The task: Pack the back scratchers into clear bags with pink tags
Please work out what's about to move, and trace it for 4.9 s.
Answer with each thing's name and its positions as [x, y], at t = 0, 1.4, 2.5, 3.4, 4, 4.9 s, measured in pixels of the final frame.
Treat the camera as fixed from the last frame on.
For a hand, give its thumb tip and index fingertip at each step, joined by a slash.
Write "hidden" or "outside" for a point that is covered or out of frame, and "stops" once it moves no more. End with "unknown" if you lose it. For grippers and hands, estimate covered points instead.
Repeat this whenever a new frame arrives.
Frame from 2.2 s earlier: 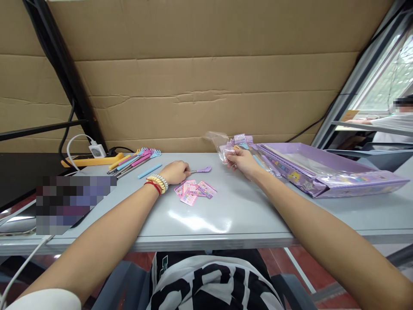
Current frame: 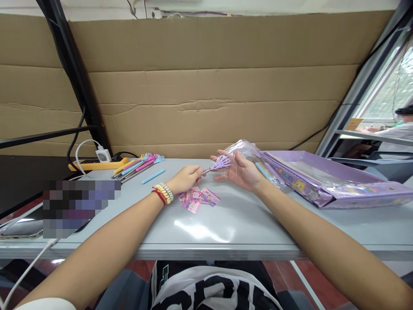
purple back scratcher: [207, 171] [206, 168] [208, 171] [217, 164] [227, 166] [240, 162]
clear plastic bag: [239, 151] [239, 150] [239, 156] [243, 152] [248, 156] [259, 148]
left hand: [206, 169]/[203, 180] [204, 167]/[201, 177] [205, 168]/[198, 179] [199, 179]/[198, 180] [207, 182]/[208, 182] [214, 185]/[212, 183]
right hand: [234, 149]/[217, 151] [237, 147]/[223, 154] [231, 153]/[220, 157] [237, 151]/[229, 154] [223, 165]/[215, 166] [217, 178]/[216, 187]

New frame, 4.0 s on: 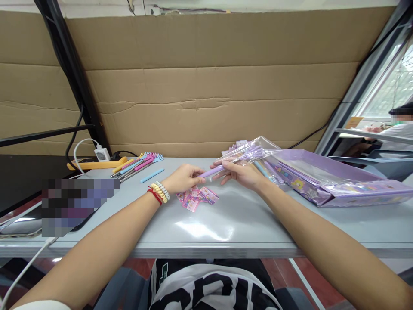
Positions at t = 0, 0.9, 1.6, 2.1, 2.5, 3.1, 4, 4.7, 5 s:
purple back scratcher: [226, 164] [239, 160] [236, 158] [235, 160] [236, 159] [234, 161] [236, 162] [234, 165] [234, 165]
clear plastic bag: [247, 154] [258, 146] [250, 147] [243, 153] [244, 154] [240, 157] stops
left hand: [206, 181]/[207, 181] [213, 184]/[211, 182] [211, 189]/[217, 182] [215, 188]/[213, 187] [216, 182]/[217, 179] [218, 184]/[213, 188] [197, 188]/[220, 181] [215, 194]/[215, 193] [217, 191]/[212, 187]
right hand: [222, 163]/[214, 164] [215, 176]/[215, 185] [219, 168]/[219, 175] [219, 169]/[220, 177] [219, 167]/[218, 174] [234, 152]/[226, 166] [233, 153]/[234, 162] [229, 157]/[229, 166] [226, 160]/[227, 166]

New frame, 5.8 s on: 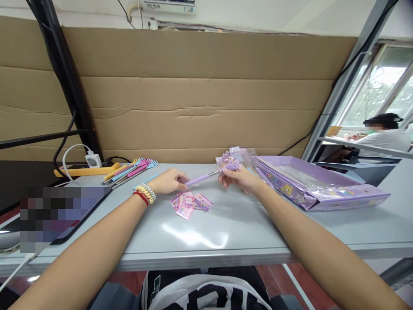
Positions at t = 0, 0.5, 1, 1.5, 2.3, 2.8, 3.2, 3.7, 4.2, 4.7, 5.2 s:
purple back scratcher: [212, 174] [209, 174] [217, 174] [211, 174] [187, 161] [194, 172] [197, 180] stops
clear plastic bag: [239, 160] [242, 169] [238, 160] [215, 169] [192, 155] [201, 168] [201, 178] [202, 180] [202, 180] [201, 178] [201, 176]
pink paper tag: [203, 202] [203, 202] [203, 202] [203, 201] [202, 198] [208, 184] [231, 166] [229, 168] [230, 166] [235, 165] [238, 168]
left hand: [188, 189]/[190, 188] [184, 181]/[188, 180] [201, 191]/[198, 194] [208, 196]/[205, 198] [180, 178]/[178, 179] [180, 186]/[178, 188] [178, 189]/[175, 191] stops
right hand: [222, 171]/[222, 173] [220, 177]/[214, 174] [212, 179]/[210, 179] [211, 178]/[212, 191] [200, 208]/[210, 200] [207, 182]/[211, 187] [230, 172]/[235, 175] [228, 174]/[230, 177] [231, 173]/[235, 174] [237, 167]/[240, 159] [237, 171]/[235, 163]

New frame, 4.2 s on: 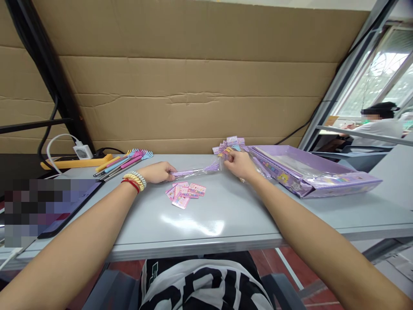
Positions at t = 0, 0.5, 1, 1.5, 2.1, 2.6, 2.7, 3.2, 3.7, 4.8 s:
pink paper tag: [227, 156] [232, 154] [236, 158] [233, 160] [230, 160] [226, 161] [225, 161] [225, 161] [225, 160] [226, 157]
right hand: [228, 163]/[232, 164] [234, 157]/[237, 148] [234, 160]/[232, 152] [232, 162]/[233, 155] [227, 162]/[229, 156] [226, 165]/[228, 166] [225, 166]/[229, 166] [229, 163]/[233, 161] [226, 164]/[232, 161] [229, 163]/[238, 164]

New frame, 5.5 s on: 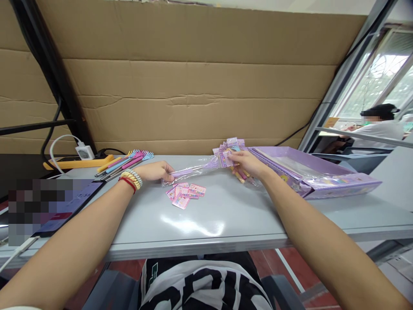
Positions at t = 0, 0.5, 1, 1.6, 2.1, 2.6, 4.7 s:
purple back scratcher: [194, 169] [200, 158] [196, 146] [200, 148] [192, 148] [191, 152] hidden
clear plastic bag: [199, 167] [208, 151] [196, 142] [199, 141] [188, 141] [184, 147] hidden
pink paper tag: [225, 158] [229, 132] [199, 112] [200, 107] [179, 112] [163, 129] hidden
left hand: [174, 182]/[171, 185] [187, 179]/[185, 182] [202, 171]/[202, 171] [204, 166]/[203, 171] [207, 174]/[206, 177] [209, 175]/[215, 172] unknown
right hand: [225, 154]/[229, 163] [238, 141]/[246, 139] [201, 184]/[196, 177] [204, 175]/[205, 174] [204, 179]/[210, 180] [206, 172]/[214, 173] [220, 173]/[219, 172]

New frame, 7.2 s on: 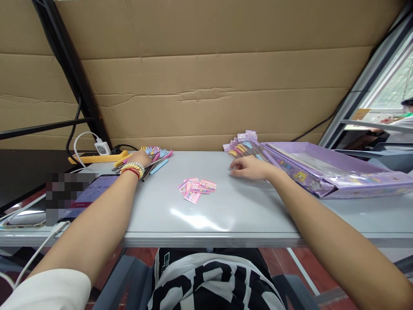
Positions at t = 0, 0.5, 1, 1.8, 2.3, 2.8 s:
pink back scratcher with metal shaft: hidden [155, 158] [183, 146] [202, 157] [205, 162] [222, 151]
left hand: [157, 157]/[146, 160] [159, 164]/[153, 164] [175, 153]/[175, 153] [188, 164]/[193, 164] [191, 167]/[196, 166] [199, 160]/[199, 160]
right hand: [232, 174]/[232, 172] [232, 174]/[232, 172] [231, 172]/[230, 169] [231, 170]/[229, 164] [225, 173]/[216, 152] [225, 157]/[221, 141]

